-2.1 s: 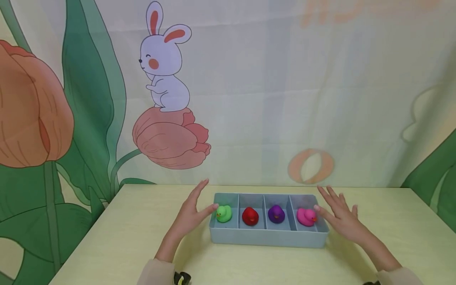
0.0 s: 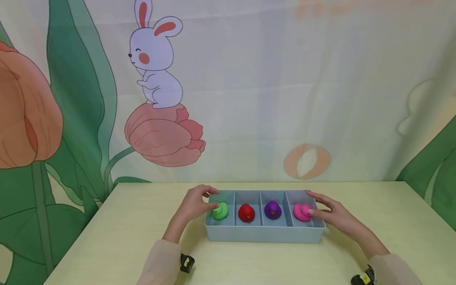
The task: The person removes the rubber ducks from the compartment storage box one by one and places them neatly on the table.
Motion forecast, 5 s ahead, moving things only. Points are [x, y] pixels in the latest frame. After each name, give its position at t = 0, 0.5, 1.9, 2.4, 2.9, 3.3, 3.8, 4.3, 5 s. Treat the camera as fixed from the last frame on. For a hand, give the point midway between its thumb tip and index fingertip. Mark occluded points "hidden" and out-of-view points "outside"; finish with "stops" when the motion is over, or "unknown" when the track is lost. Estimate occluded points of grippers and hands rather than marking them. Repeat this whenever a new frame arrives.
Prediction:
green rubber duck: [220, 211] [220, 211] [224, 210] [225, 201] [217, 193] [204, 188] [199, 190] [197, 194] [200, 196]
left hand: [220, 195] [222, 197] [222, 203] [225, 197] [217, 189] [206, 182] [202, 184] [200, 186] [203, 188]

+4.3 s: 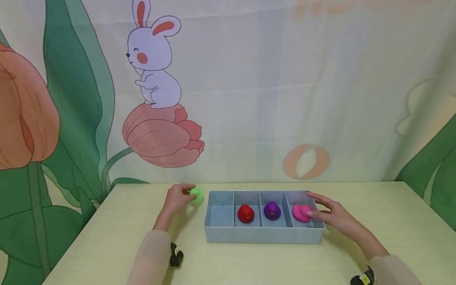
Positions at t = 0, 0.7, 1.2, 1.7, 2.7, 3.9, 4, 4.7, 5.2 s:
left hand: [199, 187] [202, 189] [201, 189] [199, 187] [226, 198] [248, 202] stops

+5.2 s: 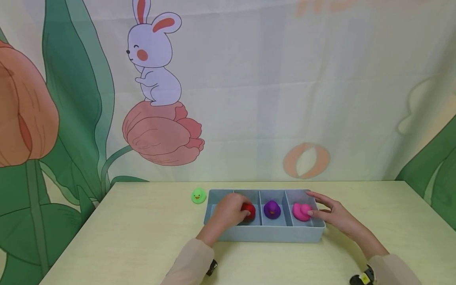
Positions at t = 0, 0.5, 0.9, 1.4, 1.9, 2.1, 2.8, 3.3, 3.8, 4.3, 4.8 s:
red rubber duck: [248, 211] [247, 202] [239, 197] [224, 193] [207, 190] [200, 190] [186, 192] [184, 190] [184, 184] [183, 193] [184, 196]
left hand: [249, 203] [247, 196] [238, 191] [224, 187] [208, 183] [203, 182] [191, 184] [188, 182] [188, 177] [188, 185] [187, 188]

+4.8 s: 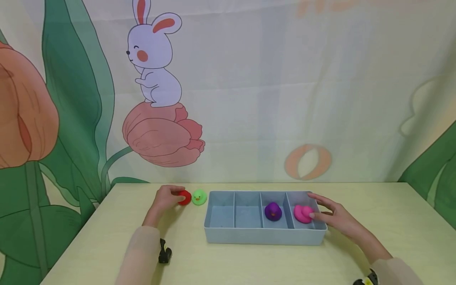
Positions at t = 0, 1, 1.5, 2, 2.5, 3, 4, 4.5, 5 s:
left hand: [188, 189] [190, 189] [218, 195] [242, 199] [260, 199] [268, 199] [273, 202] stops

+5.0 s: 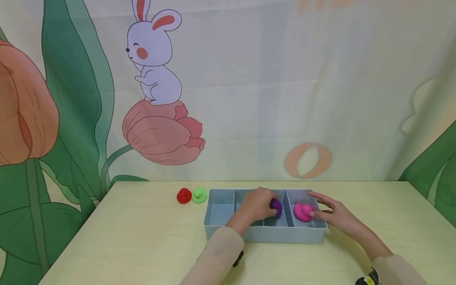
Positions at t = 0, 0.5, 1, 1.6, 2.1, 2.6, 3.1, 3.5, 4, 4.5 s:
purple rubber duck: [275, 207] [272, 200] [259, 192] [232, 186] [207, 185] [187, 185] [174, 188] [169, 192] [169, 195] [169, 196]
left hand: [274, 201] [272, 193] [259, 185] [233, 179] [210, 178] [191, 178] [179, 180] [175, 185] [175, 187] [175, 189]

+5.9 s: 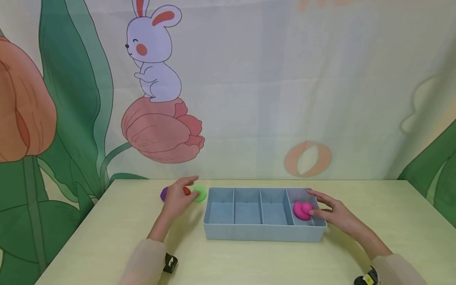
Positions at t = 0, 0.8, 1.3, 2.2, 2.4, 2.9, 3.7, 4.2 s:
pink rubber duck: [304, 211] [304, 211] [304, 211] [304, 211] [304, 211] [309, 209] [305, 209] [300, 201]
left hand: [202, 181] [253, 190] [284, 196] [302, 197] [302, 197] [302, 205] [300, 204] [296, 193]

